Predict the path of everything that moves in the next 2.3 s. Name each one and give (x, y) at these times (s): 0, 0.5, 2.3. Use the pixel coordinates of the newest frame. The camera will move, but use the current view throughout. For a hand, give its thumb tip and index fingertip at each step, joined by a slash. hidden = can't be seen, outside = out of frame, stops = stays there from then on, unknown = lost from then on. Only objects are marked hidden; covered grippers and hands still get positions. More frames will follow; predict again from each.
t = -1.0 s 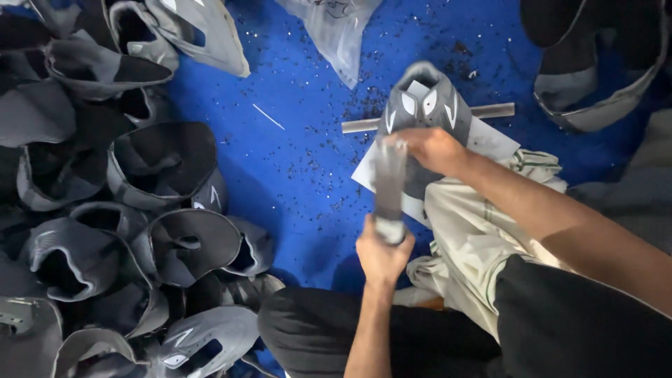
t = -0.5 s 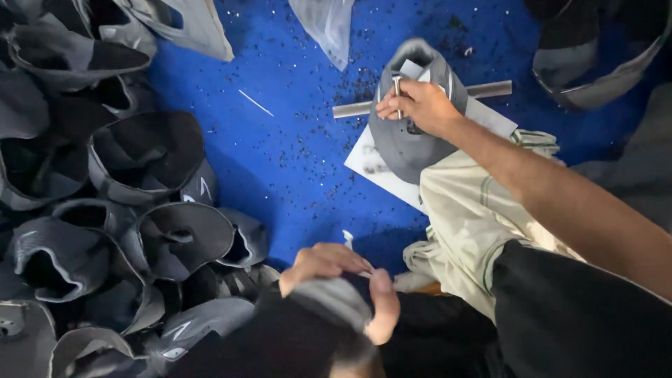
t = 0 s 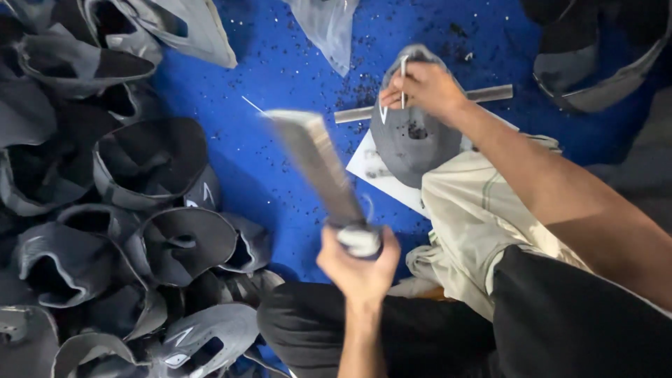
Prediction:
flat metal striking bar with wrapped handle: (326, 181) (372, 159) (402, 227)
thin metal hole punch: (403, 81) (409, 75) (606, 94)
grey shoe upper with white markings: (416, 118) (416, 118) (226, 5)
left hand: (388, 227)/(363, 224) (404, 212)/(381, 206) (331, 107)/(319, 91)
right hand: (398, 82)/(391, 90) (400, 83)/(394, 86) (586, 108)/(590, 84)

